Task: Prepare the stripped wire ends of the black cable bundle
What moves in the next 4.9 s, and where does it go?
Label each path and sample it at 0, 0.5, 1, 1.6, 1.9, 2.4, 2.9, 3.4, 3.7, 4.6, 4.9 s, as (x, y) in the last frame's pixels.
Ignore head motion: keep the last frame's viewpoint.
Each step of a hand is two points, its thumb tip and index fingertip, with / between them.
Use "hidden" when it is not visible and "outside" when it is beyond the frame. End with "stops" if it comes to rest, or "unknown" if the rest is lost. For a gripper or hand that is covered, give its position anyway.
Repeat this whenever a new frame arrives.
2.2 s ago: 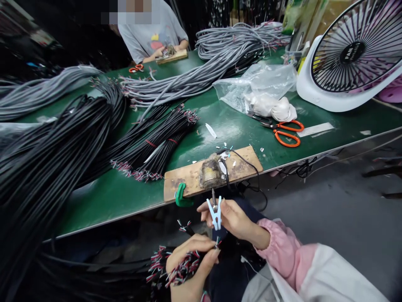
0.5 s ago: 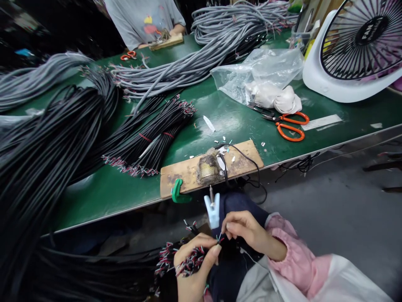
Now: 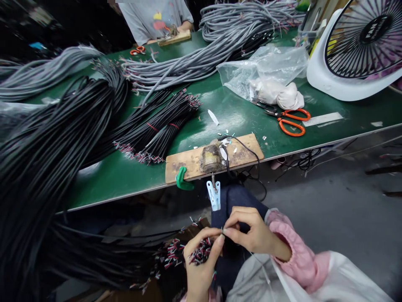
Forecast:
black cable bundle with stripped ends: (200, 253) (205, 263) (203, 260) (200, 257) (206, 257) (205, 254) (203, 263) (203, 263) (202, 262) (206, 269) (199, 267)
left hand: (223, 236)/(223, 239) (231, 248)/(232, 254) (228, 244)/(228, 257) (222, 241)/(221, 259) (226, 239)/(224, 259) (225, 238)/(225, 242) (224, 243)/(224, 247) (226, 244)/(226, 249) (224, 243)/(225, 247) (231, 252)/(232, 263) (223, 248)/(227, 261)
right hand: (223, 232)/(224, 236) (227, 237)/(235, 249) (226, 242)/(237, 254) (226, 238)/(227, 244) (223, 233)/(234, 244) (229, 226)/(225, 231) (227, 240)/(226, 247) (227, 237)/(223, 240) (226, 237)/(227, 243) (230, 249)/(233, 256) (230, 244)/(226, 246)

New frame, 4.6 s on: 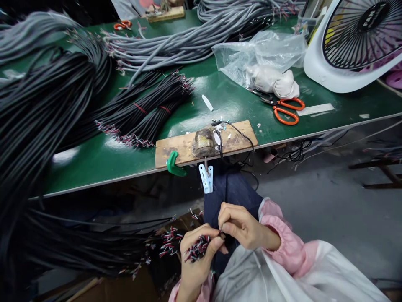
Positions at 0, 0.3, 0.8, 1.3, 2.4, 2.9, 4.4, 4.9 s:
left hand: (222, 233)/(223, 243) (215, 230)/(218, 241) (214, 230)/(216, 244) (214, 229)/(215, 246) (217, 227)/(214, 247) (217, 229)/(214, 247) (221, 230)/(224, 237) (219, 226)/(221, 236)
right hand: (222, 229)/(224, 236) (221, 224)/(218, 228) (219, 221)/(216, 224) (219, 218)/(214, 224) (217, 224)/(214, 226) (219, 228)/(219, 233) (222, 197)/(227, 216) (210, 207)/(219, 223)

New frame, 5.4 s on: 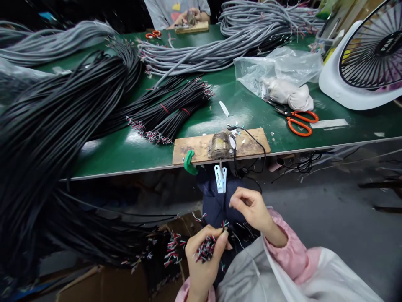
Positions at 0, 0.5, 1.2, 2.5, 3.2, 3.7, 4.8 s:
black cable bundle with stripped ends: (206, 248) (200, 247) (202, 247) (201, 223) (195, 224) (191, 217) (195, 213)
left hand: (225, 231)/(227, 243) (221, 229)/(224, 235) (225, 232)/(226, 242) (222, 211)/(223, 221) (224, 216)/(221, 221) (219, 203)/(216, 205) (221, 202)/(219, 207)
right hand: (224, 205)/(226, 212) (227, 209)/(224, 215) (227, 217)/(226, 227) (223, 205)/(221, 211) (219, 176)/(219, 185) (221, 169)/(215, 182) (224, 199)/(217, 197)

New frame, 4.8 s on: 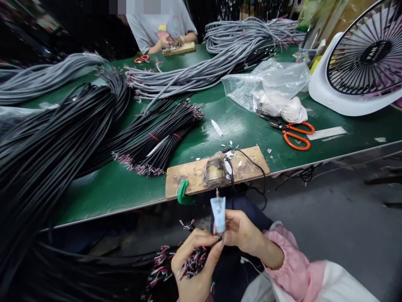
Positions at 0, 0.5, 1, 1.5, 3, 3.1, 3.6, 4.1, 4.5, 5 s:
black cable bundle with stripped ends: (193, 262) (199, 270) (209, 271) (205, 286) (219, 292) (218, 282) (195, 287) (197, 277) (202, 272) (198, 278)
left hand: (222, 239)/(220, 246) (222, 255)/(225, 268) (219, 258)/(211, 252) (220, 266)/(218, 266) (235, 283)/(240, 287) (232, 271)/(235, 279) (222, 263)/(222, 271) (223, 255)/(222, 268) (224, 253)/(225, 261) (223, 255)/(224, 261)
right hand: (224, 243)/(217, 232) (230, 256)/(239, 252) (239, 261)/(228, 259) (241, 270)/(225, 261) (221, 235)/(233, 242) (218, 243)/(231, 253) (211, 260)/(201, 262) (214, 267)/(214, 258) (223, 247)/(222, 254) (221, 261)/(218, 255)

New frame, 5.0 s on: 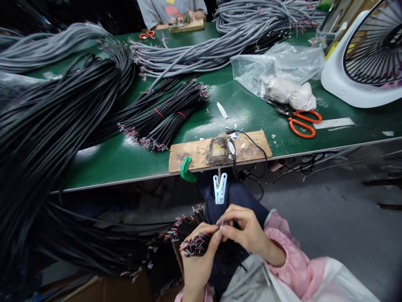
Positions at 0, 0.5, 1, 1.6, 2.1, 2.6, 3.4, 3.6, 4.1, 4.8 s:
black cable bundle with stripped ends: (196, 244) (193, 242) (193, 244) (199, 244) (192, 236) (195, 246) (199, 249) (195, 249) (200, 245) (192, 234)
left hand: (221, 228)/(220, 234) (218, 227)/(218, 231) (219, 229)/(220, 237) (223, 228)/(223, 240) (216, 221)/(215, 226) (218, 228)/(217, 231) (222, 232)/(223, 235) (221, 230)/(220, 234) (223, 231)/(224, 235) (225, 221)/(224, 230)
right hand: (218, 231)/(216, 227) (222, 221)/(217, 226) (219, 226)/(217, 227) (225, 225)/(222, 229) (224, 229)/(224, 232) (224, 226)/(219, 231) (224, 218)/(223, 227) (224, 222)/(223, 228) (221, 221)/(223, 227) (224, 218)/(225, 220)

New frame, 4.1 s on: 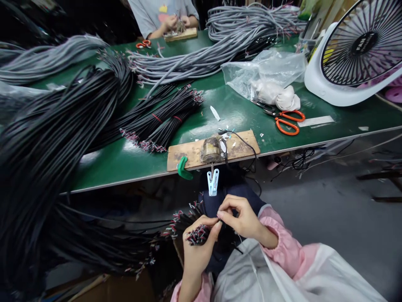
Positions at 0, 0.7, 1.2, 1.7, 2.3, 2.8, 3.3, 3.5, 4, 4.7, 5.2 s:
black cable bundle with stripped ends: (198, 235) (189, 223) (178, 217) (184, 212) (187, 221) (199, 218) (204, 224) (202, 227) (196, 226) (194, 225) (191, 229)
left hand: (219, 223)/(220, 226) (219, 212)/(219, 221) (213, 202)/(212, 208) (215, 200)/(214, 208) (212, 212)/(212, 222) (211, 209)/(207, 208) (220, 214)/(220, 215) (221, 216)/(222, 219) (218, 216)/(219, 225) (216, 216)/(217, 223) (215, 217)/(216, 226)
right hand: (216, 213)/(218, 218) (217, 208)/(219, 212) (213, 170)/(207, 188) (215, 169)/(209, 189) (216, 214)/(212, 214) (215, 210)/(211, 213) (217, 211)/(214, 215) (218, 211)/(216, 213) (218, 216)/(216, 216) (219, 210)/(218, 217) (221, 203)/(221, 209)

